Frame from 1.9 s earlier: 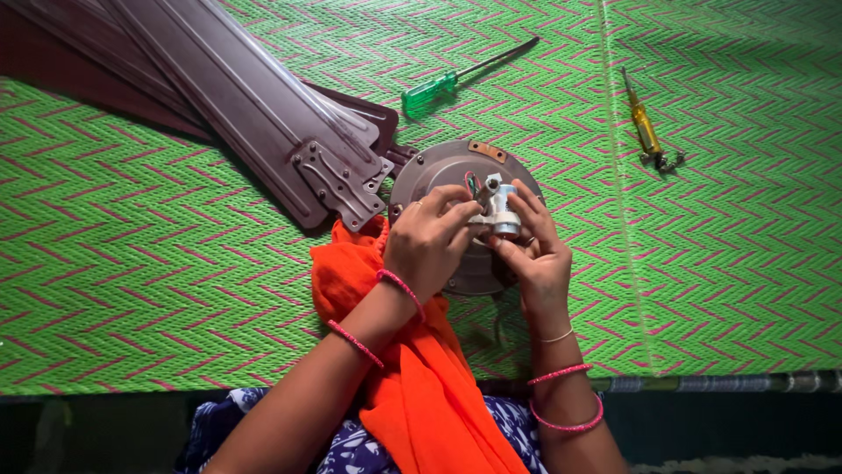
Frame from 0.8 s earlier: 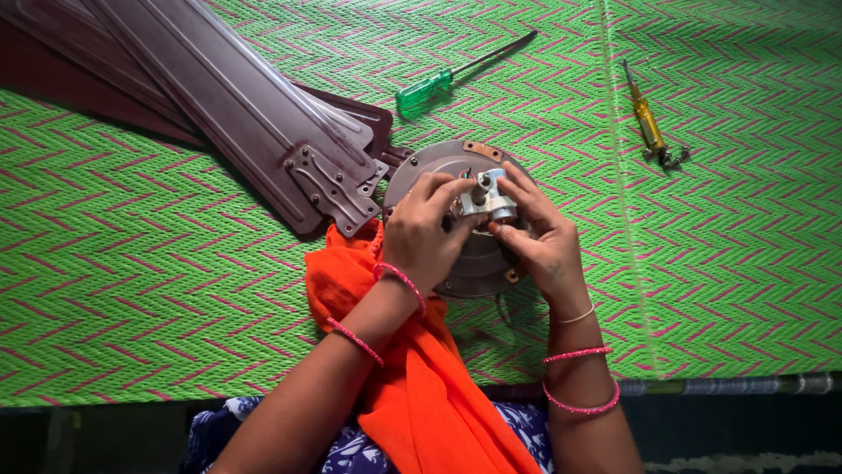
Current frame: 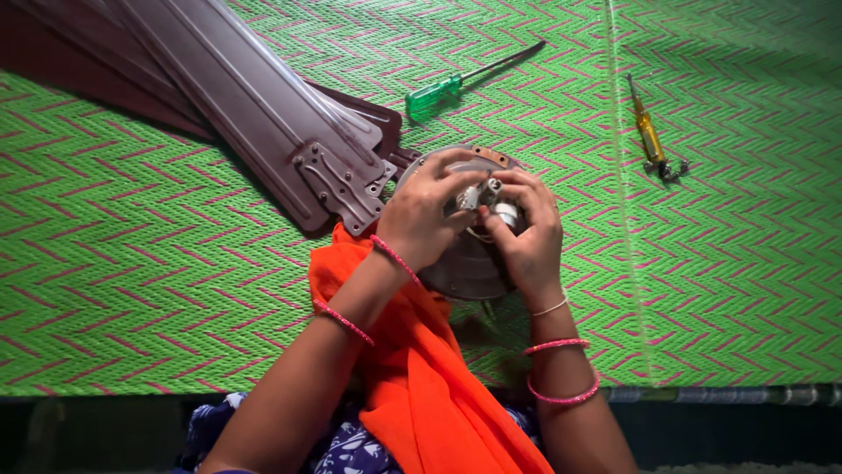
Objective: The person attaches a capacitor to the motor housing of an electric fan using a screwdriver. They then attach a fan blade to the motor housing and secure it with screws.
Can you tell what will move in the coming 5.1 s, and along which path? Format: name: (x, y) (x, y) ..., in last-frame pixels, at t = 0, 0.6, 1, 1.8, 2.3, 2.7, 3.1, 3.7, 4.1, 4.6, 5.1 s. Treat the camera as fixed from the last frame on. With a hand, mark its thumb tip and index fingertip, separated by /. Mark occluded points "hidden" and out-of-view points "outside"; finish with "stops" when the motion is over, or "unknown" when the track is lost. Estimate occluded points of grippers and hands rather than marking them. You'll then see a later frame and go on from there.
small yellow-handled screwdriver: (645, 125) (645, 125) (645, 125) (645, 125) (645, 125) (645, 125) (645, 125) (657, 117) (598, 134) (592, 205) (443, 245)
left hand: (475, 216)/(484, 177) (476, 210)/(464, 203) (476, 210)/(470, 205) (478, 212)/(483, 194) (480, 210)/(476, 201) (480, 209)/(485, 188) (473, 211)/(482, 192) (473, 212)/(478, 196) (475, 208)/(480, 195) (478, 218)/(479, 202) (443, 246)/(459, 239)
right hand: (483, 213)/(498, 195) (500, 209)/(512, 202) (502, 206)/(510, 201) (504, 207)/(511, 201) (503, 208)/(510, 202) (505, 209)/(510, 202) (508, 207)/(509, 201) (650, 155)/(674, 124) (603, 159)/(616, 135) (579, 242)/(586, 216) (466, 297)/(463, 276)

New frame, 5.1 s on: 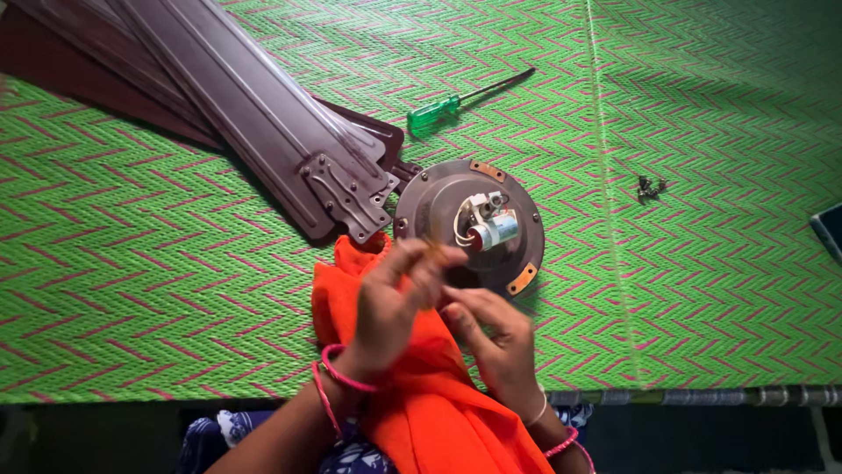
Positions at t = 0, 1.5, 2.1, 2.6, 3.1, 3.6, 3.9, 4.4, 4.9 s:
small yellow-handled screwdriver: (435, 263) (418, 246) (429, 247) (415, 232) (421, 239) (422, 238) (425, 234) (427, 242) (422, 242)
left hand: (434, 264)/(449, 257) (417, 275)/(424, 245) (426, 253)/(438, 257) (405, 255)/(420, 227) (426, 248)/(426, 245) (427, 257)/(428, 234) (426, 256)/(429, 230) (433, 260)/(436, 237) (426, 262)/(431, 238)
right hand: (454, 313)/(451, 293) (467, 242)/(494, 203) stops

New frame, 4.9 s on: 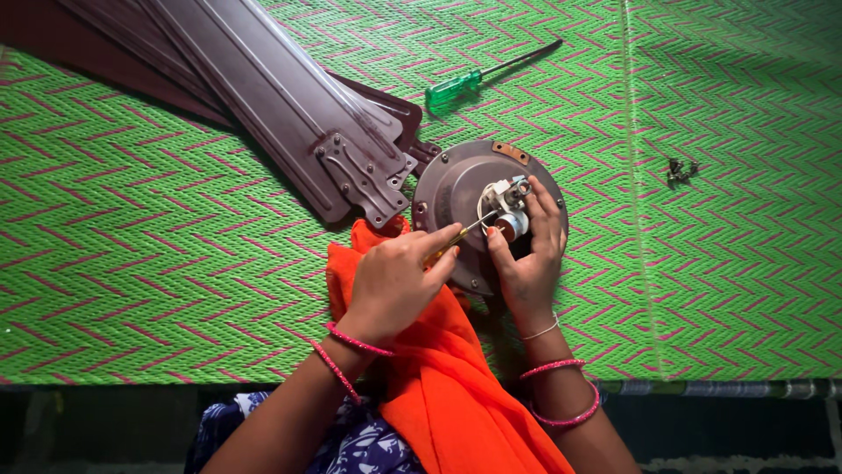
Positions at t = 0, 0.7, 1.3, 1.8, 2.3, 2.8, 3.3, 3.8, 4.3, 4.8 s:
white cylindrical capacitor with mounting bracket: (510, 219) (512, 217) (510, 217) (511, 216) (510, 218) (511, 218) (519, 204) stops
left hand: (455, 253)/(460, 228) (449, 247)/(455, 229) (447, 243)/(449, 215) (455, 250)/(448, 245) (446, 249)/(458, 226) (455, 247)/(457, 220) (459, 259)/(468, 227) (456, 254)/(442, 228) (441, 250)/(430, 232) (458, 266)/(455, 242)
right hand: (490, 231)/(524, 189) (491, 229)/(524, 187) (491, 231)/(525, 188) (490, 229)/(524, 188) (491, 230)/(523, 187) (491, 229)/(528, 187) (465, 242)/(465, 216) (468, 236)/(462, 222) (490, 248)/(493, 238) (488, 253)/(471, 257)

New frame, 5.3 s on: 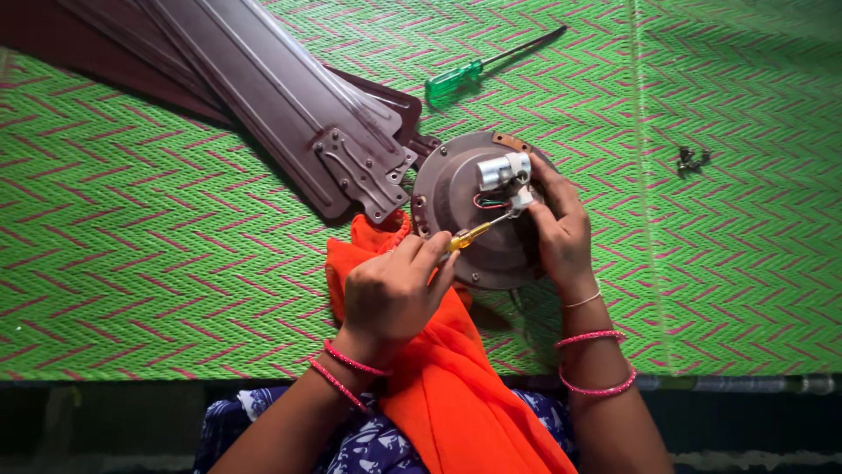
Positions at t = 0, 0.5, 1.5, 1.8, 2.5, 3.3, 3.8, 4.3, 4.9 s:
white cylindrical capacitor with mounting bracket: (505, 174) (531, 178) (514, 204) (513, 206) (507, 195) (511, 191) (506, 190) stops
small yellow-handled screwdriver: (467, 237) (458, 236) (452, 235) (458, 238) (458, 225) (462, 218) (457, 224) (459, 218) (460, 225)
left hand: (454, 256)/(447, 234) (444, 255)/(433, 235) (444, 254)/(435, 241) (454, 251)/(462, 252) (448, 249)/(452, 225) (445, 236)/(454, 212) (456, 241)/(450, 215) (445, 238)/(454, 215) (458, 237)/(454, 225)
right hand: (531, 198)/(533, 154) (547, 215)/(561, 187) (496, 220)/(527, 183) stops

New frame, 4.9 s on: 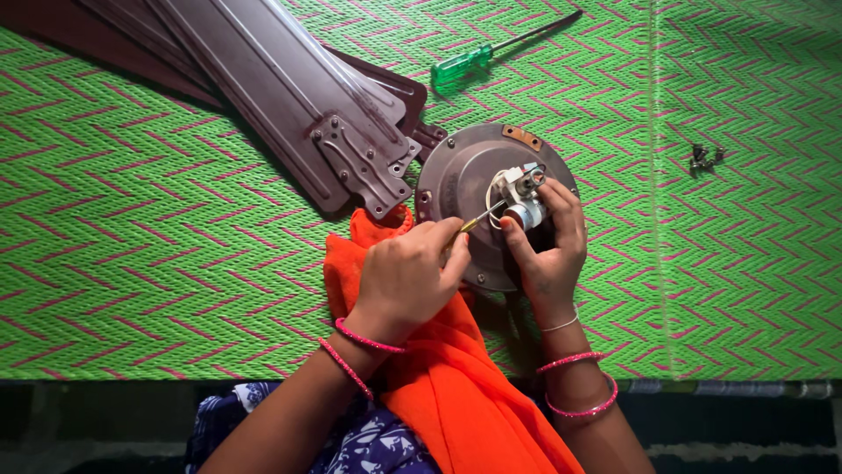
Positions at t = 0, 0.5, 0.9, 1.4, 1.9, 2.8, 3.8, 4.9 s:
left hand: (465, 240)/(461, 225) (468, 246)/(469, 223) (461, 243)/(465, 221) (454, 244)/(461, 217) (454, 235)/(462, 215) (464, 239)/(465, 219) (463, 236)/(461, 207) (458, 240)/(461, 219)

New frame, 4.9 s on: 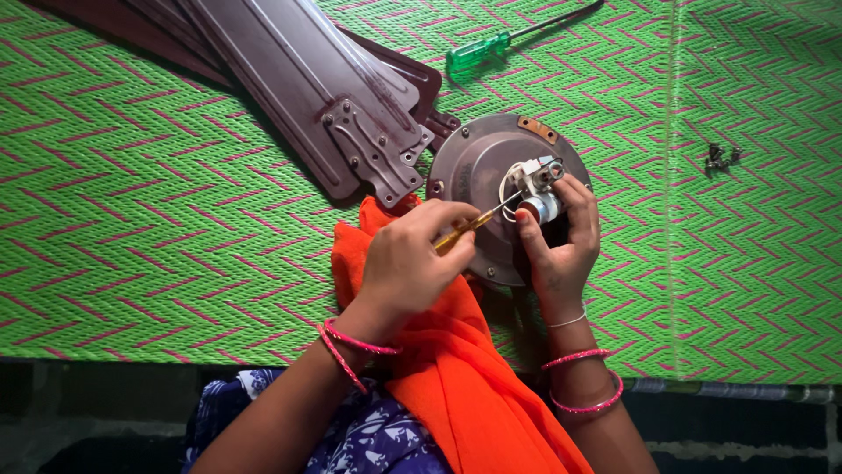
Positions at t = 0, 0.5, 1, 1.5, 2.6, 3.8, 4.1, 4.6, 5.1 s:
left hand: (470, 237)/(474, 215) (465, 235)/(478, 212) (468, 234)/(472, 216) (467, 239)/(482, 216) (477, 246)/(481, 216) (472, 239)/(484, 213) (470, 241)/(482, 213) (482, 249)/(487, 222) (481, 247)/(485, 222)

